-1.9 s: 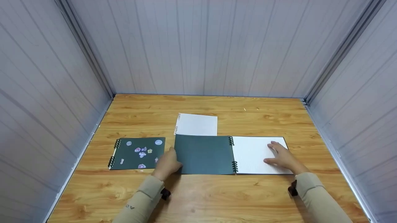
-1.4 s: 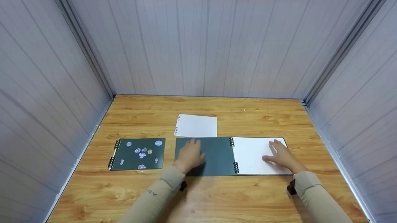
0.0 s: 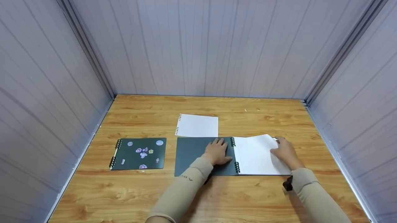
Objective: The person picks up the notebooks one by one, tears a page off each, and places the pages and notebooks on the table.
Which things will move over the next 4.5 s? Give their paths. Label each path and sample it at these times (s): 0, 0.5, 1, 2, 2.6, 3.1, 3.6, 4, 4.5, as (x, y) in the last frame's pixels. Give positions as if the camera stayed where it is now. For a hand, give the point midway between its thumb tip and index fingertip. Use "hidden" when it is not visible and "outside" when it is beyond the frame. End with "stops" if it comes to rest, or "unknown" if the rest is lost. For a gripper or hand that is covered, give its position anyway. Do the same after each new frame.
large white notebook page: (260, 155) (264, 154) (266, 154) (266, 156) (266, 160) (271, 164) (280, 164) (276, 159) (278, 146)
right hand: (272, 143) (281, 142) (280, 144) (283, 153) (282, 162) (292, 166) (301, 165) (298, 162) (303, 149)

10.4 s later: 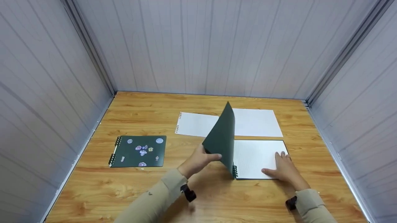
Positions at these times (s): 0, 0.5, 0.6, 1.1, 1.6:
large plain green spiral notebook: (243, 155) (254, 155) (256, 155) (260, 156) (261, 157)
left hand: (218, 144) (241, 152) (242, 153) (257, 161) (256, 171)
right hand: (267, 161) (268, 159) (269, 158) (278, 131) (283, 145)

